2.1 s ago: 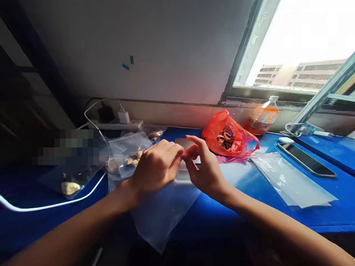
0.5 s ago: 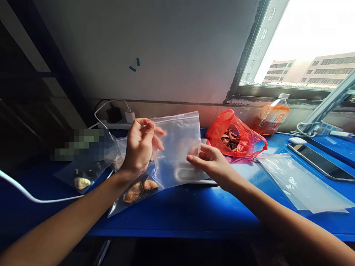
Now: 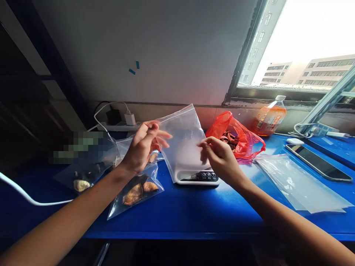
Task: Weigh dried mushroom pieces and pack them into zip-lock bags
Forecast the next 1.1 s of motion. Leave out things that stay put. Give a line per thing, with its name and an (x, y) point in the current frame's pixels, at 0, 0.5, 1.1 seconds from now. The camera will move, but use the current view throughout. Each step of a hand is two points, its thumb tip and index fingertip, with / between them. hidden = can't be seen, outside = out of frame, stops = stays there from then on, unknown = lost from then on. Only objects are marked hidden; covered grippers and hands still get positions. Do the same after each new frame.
empty clear zip-lock bag: (180, 142) (186, 139) (188, 143)
left hand: (163, 125)/(162, 127) (188, 154)/(180, 137) (192, 148)/(186, 140)
right hand: (200, 143)/(198, 149) (194, 147)/(196, 141) (201, 145)/(210, 130)

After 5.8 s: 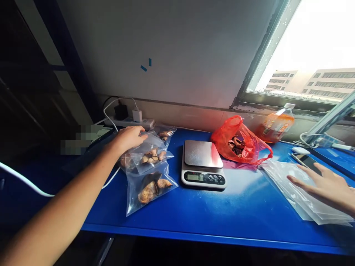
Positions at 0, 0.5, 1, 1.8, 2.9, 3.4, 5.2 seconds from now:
empty clear zip-lock bag: hidden hidden hidden (295, 186) (310, 187) stops
clear zip-lock bag with small mushroom pieces: (151, 153) (151, 153) (151, 153) (149, 152) (171, 162) (176, 162) (228, 137)
left hand: (146, 136)/(144, 131) (143, 140)/(141, 137) (142, 138)/(141, 135) (141, 139)/(140, 139) (183, 149)/(187, 152) (185, 148)/(186, 148) (187, 151)/(187, 148)

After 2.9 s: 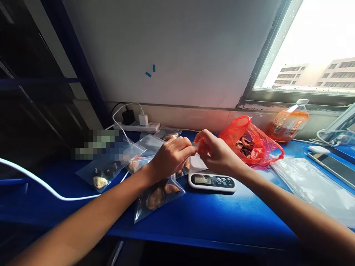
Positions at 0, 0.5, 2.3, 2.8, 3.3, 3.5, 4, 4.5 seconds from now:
clear zip-lock bag with small mushroom pieces: (179, 164) (183, 165) (237, 137) (268, 129) (281, 105) (290, 88) (194, 139) (196, 154)
left hand: (190, 151)/(194, 154) (191, 150)/(193, 151) (194, 153)/(194, 150) (189, 156)/(196, 149) (189, 160)/(195, 153) (199, 169)/(203, 163) (192, 145)/(189, 144) (193, 149)/(194, 152)
right hand: (203, 153)/(195, 144) (198, 159)/(199, 159) (260, 153)/(257, 152) (285, 128)/(294, 128) unknown

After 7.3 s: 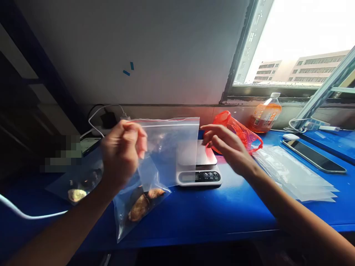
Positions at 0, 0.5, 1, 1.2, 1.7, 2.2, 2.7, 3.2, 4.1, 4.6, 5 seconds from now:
clear zip-lock bag with small mushroom pieces: (166, 150) (284, 145) (295, 173) stops
clear zip-lock bag with a few brown mushroom pieces: hidden hidden (134, 157) (133, 158) (153, 145) (163, 157) (164, 158) (170, 158) (186, 151) (190, 147) (185, 148)
left hand: (135, 125)/(142, 138) (156, 137)/(156, 141) (138, 142)/(136, 135) (139, 144)/(137, 140) (151, 132)/(148, 130) (170, 150)/(168, 149) (172, 152)/(171, 152) (175, 160)/(182, 165) (178, 154)/(168, 132) (169, 140)/(162, 131) (165, 135)/(161, 132)
right hand: (208, 141)/(202, 133) (282, 130)/(277, 131) unknown

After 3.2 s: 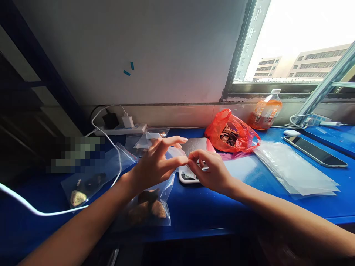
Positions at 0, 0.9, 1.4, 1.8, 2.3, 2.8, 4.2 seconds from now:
clear zip-lock bag with a few brown mushroom pieces: (173, 157) (189, 150) (192, 145) (188, 146) (177, 147) (180, 150) hidden
left hand: (178, 159)/(185, 163) (180, 153)/(170, 131) (172, 139)/(165, 131) (167, 135)/(163, 132) (157, 128)/(152, 130) (163, 133)/(159, 135) (184, 152)/(185, 155)
right hand: (189, 161)/(190, 166) (207, 146)/(209, 149) (214, 140)/(216, 140) (204, 151)/(201, 127) (204, 150)/(205, 140) (201, 157)/(197, 150) unknown

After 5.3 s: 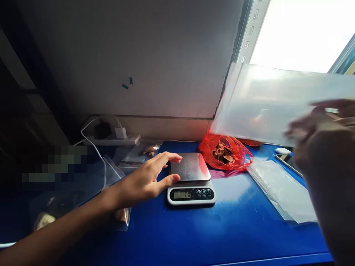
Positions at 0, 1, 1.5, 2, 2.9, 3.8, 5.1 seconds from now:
clear zip-lock bag with a few brown mushroom pieces: (272, 107) (186, 153) (175, 180) (173, 184) (183, 168) (287, 190) (289, 188)
left hand: (178, 172)/(181, 160) (155, 152)/(156, 151) (151, 162)/(148, 164) (155, 156)/(153, 164) (158, 146)/(155, 150) (161, 155)/(163, 156) (150, 160)/(151, 159)
right hand: (303, 113)/(296, 106) (229, 147)/(232, 139) (162, 156)/(147, 149) (173, 156)/(153, 147) (190, 163)/(191, 152) (260, 175)/(256, 166) (261, 175)/(255, 166)

